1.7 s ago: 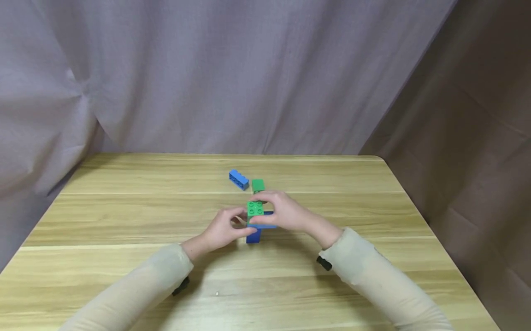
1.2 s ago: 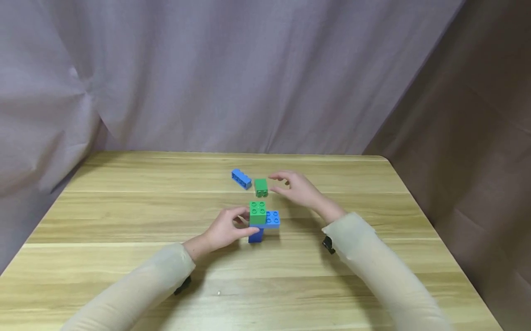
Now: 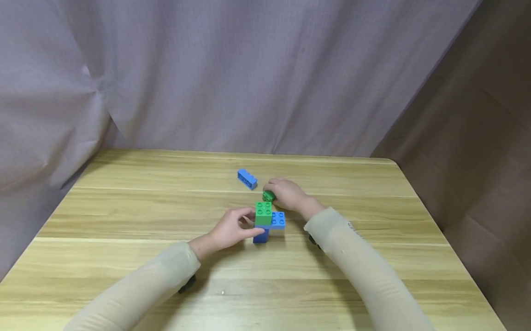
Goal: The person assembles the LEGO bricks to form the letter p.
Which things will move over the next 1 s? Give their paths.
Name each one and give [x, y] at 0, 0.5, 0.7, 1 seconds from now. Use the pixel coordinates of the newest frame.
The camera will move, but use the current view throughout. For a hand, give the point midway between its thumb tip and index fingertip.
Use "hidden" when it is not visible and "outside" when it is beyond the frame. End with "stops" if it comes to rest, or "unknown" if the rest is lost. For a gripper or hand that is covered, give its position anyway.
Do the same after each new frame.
green square brick: [268, 195] [279, 191] [282, 189] [287, 189]
right hand: [277, 195] [286, 193] [289, 190] [291, 188]

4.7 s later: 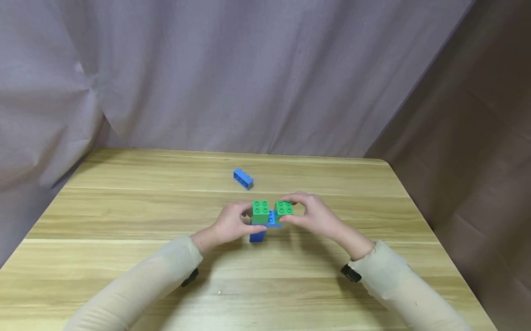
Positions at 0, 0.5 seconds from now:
right hand: [287, 209] [288, 196]

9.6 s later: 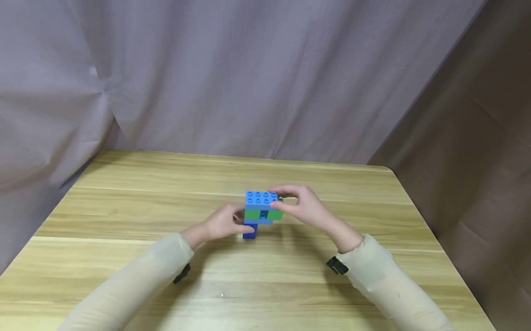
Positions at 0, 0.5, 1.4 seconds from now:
green square brick: [252, 214] [252, 214] [261, 188]
green square brick: [276, 213] [276, 212] [283, 191]
light blue long brick: [261, 200] [261, 199] [269, 174]
dark and light blue brick assembly: [252, 228] [252, 227] [260, 215]
left hand: [266, 220] [258, 229] [264, 221]
right hand: [278, 198] [279, 200] [288, 173]

